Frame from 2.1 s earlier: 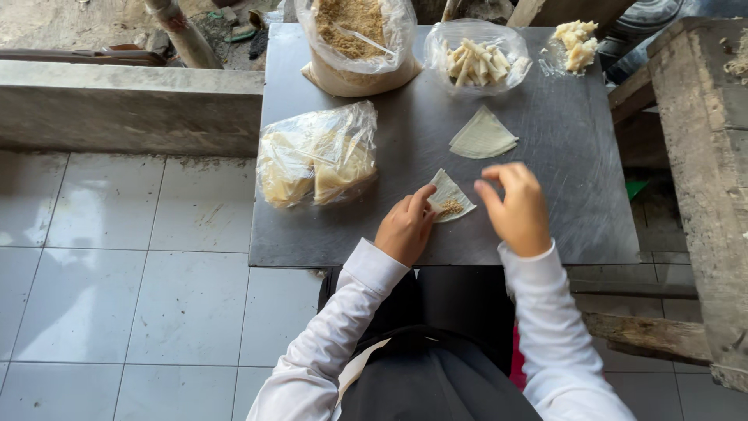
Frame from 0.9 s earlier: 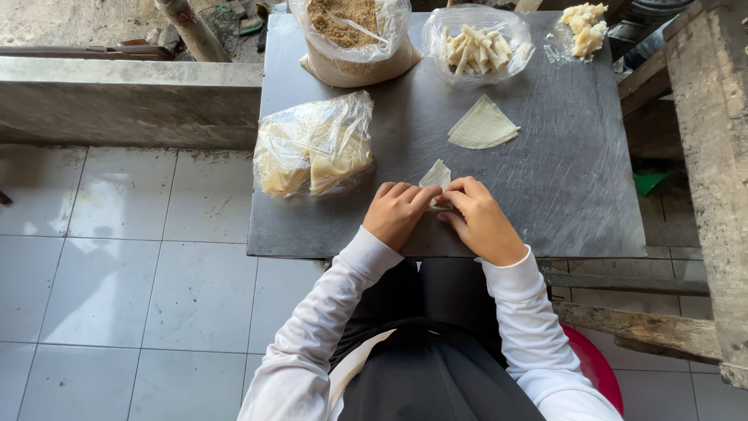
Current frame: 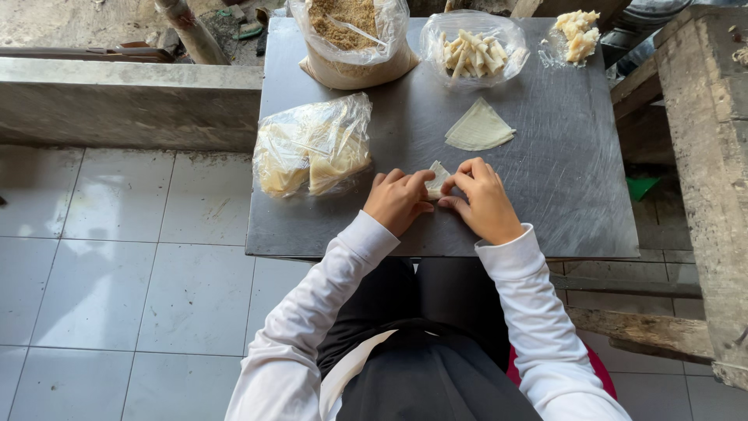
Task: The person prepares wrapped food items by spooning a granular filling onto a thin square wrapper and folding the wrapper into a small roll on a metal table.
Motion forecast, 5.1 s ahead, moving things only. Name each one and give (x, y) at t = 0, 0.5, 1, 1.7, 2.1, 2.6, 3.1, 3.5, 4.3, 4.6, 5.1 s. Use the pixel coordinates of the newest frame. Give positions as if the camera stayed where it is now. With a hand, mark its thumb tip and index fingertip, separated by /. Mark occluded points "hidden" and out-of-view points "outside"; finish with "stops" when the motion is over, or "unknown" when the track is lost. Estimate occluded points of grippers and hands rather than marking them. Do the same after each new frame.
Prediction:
thin pale pastry wrapper: (437, 182) (436, 179) (433, 182) (433, 161) (427, 160) (483, 50) hidden hidden hidden hidden hidden
clear plastic spoon: (360, 33) (360, 33) (360, 33) (360, 33) (360, 33) (360, 33) (360, 33) (350, 40) (343, 23) (336, 17) (354, 16)
left hand: (428, 207)/(429, 178) (425, 181)/(430, 167) (427, 179)/(416, 155) (423, 147)/(412, 111) (411, 122)/(401, 94) (440, 144)/(440, 114) (456, 139)/(449, 115) (448, 138)/(447, 134) (454, 146)/(464, 134) (455, 146)/(466, 134) (455, 150)/(463, 142)
right hand: (440, 198)/(449, 189) (441, 189)/(447, 182) (440, 183)/(447, 177) (434, 147)/(450, 137) (436, 163)/(441, 153) (468, 52)/(482, 49) (456, 43)/(463, 44) (364, 54)/(371, 44) (369, 30)/(359, 26) (361, 23)/(353, 15) (376, 11)/(372, 3)

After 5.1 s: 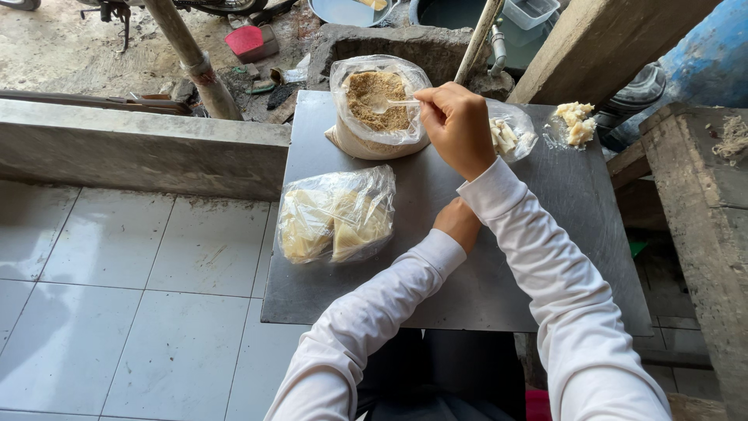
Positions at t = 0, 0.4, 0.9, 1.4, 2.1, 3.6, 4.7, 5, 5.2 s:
clear plastic spoon: (400, 103) (398, 114) (400, 108) (439, 104) (526, 200) (528, 136) (381, 109) stops
left hand: (472, 218)/(480, 210) (475, 211)/(482, 203) (472, 211)/(480, 203) (477, 209)/(476, 178) (476, 204)/(473, 177) (474, 203)/(482, 175) (490, 206)/(489, 180) stops
right hand: (421, 101)/(418, 95) (416, 118)/(415, 112) (418, 111)/(415, 108) (464, 110)/(459, 106) (556, 206)/(550, 200) (559, 158)/(562, 152) (513, 210)/(525, 206) (513, 208)/(523, 204) (507, 208)/(510, 202)

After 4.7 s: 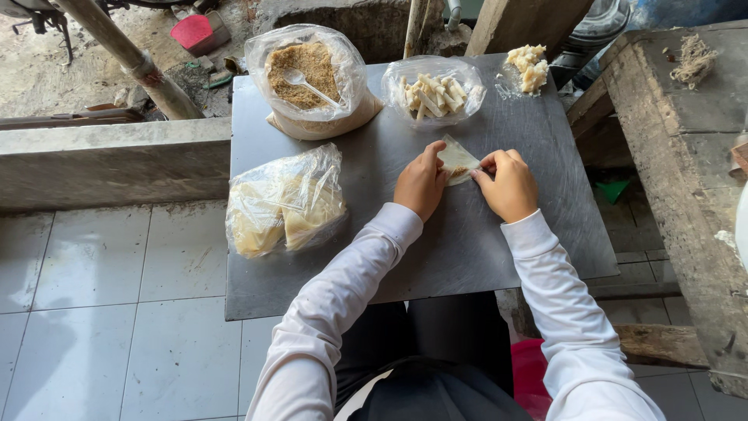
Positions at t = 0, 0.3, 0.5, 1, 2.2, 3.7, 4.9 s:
left hand: (447, 172)/(442, 144) (447, 172)/(444, 147) (447, 172)/(444, 147) (447, 190)/(456, 154) (449, 176)/(449, 152) (443, 157)/(435, 136) (441, 155)/(437, 134)
right hand: (473, 171)/(485, 166) (472, 169)/(481, 164) (464, 170)/(467, 164) (461, 176)/(458, 171) (461, 176)/(457, 168) (455, 162)/(462, 156) (461, 157)/(463, 149)

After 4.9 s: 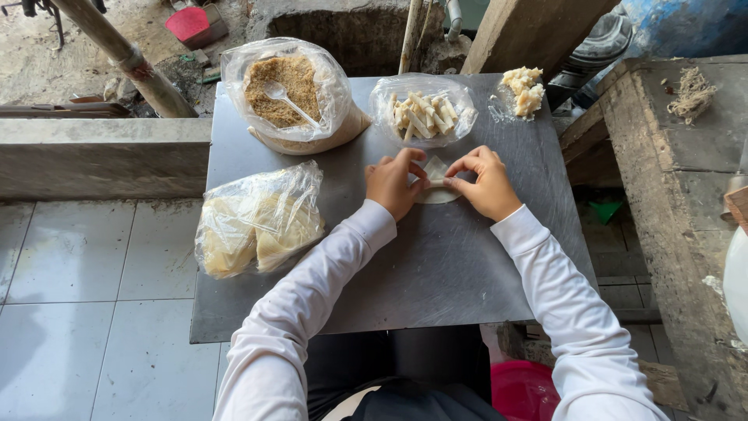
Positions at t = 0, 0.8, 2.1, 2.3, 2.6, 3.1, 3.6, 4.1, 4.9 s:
clear plastic spoon: (292, 105) (292, 105) (282, 99) (283, 92) (289, 110) (305, 94) (423, 159) (453, 191) (428, 150)
left hand: (425, 179)/(422, 158) (411, 175)/(410, 153) (418, 184)/(412, 174) (418, 185)/(411, 175) (421, 190)/(415, 174) (410, 197)/(407, 188) (411, 200)/(406, 173) (408, 193)/(409, 170) (409, 198)/(405, 167)
right hand: (446, 183)/(449, 174) (432, 177)/(439, 168) (298, 110)/(306, 105) (295, 101)/(299, 98) (290, 109)/(292, 107) (313, 96)/(313, 94) (447, 164)/(441, 161) (473, 194)/(467, 187) (446, 162)/(449, 156)

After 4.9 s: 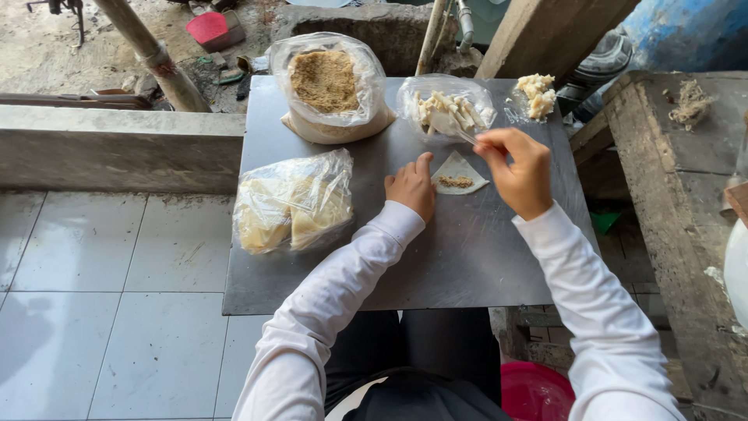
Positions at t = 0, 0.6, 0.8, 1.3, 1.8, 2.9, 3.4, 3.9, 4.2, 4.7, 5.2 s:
thin pale pastry wrapper: (457, 175) (457, 175) (457, 175) (464, 165) (463, 168) (459, 162) (457, 169) (456, 167) (454, 164) (458, 158) (459, 157)
clear plastic spoon: (460, 132) (328, 89) stops
left hand: (431, 186)/(429, 155) (422, 188)/(431, 156) (433, 178)/(433, 148) (446, 172)/(449, 143) (448, 184)/(453, 152) (447, 178)/(461, 163) (451, 175)/(456, 157) (448, 179)/(451, 157) (446, 170)/(442, 153) (449, 162)/(445, 140) (447, 155)/(454, 139)
right hand: (477, 144)/(481, 138) (468, 89)/(467, 91) (487, 160)/(493, 158) (478, 173)/(481, 169) (477, 171)/(478, 163) (459, 188)/(457, 177) (461, 173)/(457, 170) (460, 181)/(464, 170) (459, 170)/(466, 167) (463, 162)/(469, 159) (462, 159)/(464, 154)

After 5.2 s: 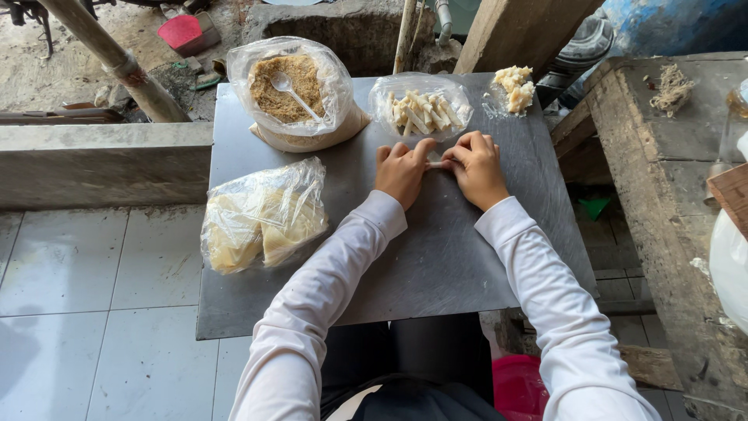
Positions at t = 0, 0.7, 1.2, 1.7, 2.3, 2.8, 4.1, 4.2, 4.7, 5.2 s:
thin pale pastry wrapper: (437, 164) (431, 149) (434, 147) (455, 123) hidden hidden hidden hidden hidden hidden
plastic bag of pastry wrappers: (264, 218) (264, 218) (264, 218) (264, 218) (275, 219) (276, 206) (287, 223) (293, 222) (283, 242) (273, 221)
left hand: (426, 161)/(433, 144) (422, 143)/(413, 124) (418, 147)/(428, 133) (412, 191)/(413, 163) (233, 245)/(203, 229) (276, 252)/(206, 216) (260, 241)/(216, 210) (281, 256)/(221, 211) (288, 258)/(213, 244) (211, 248)/(179, 230)
right hand: (443, 163)/(445, 158) (440, 142)/(451, 143) (446, 155)/(437, 144) (436, 123)/(453, 100) (345, 209)/(340, 201) (330, 214)/(326, 205) (320, 195)/(315, 201) (319, 196)/(313, 204) (292, 279)/(302, 250) (320, 244)/(312, 244)

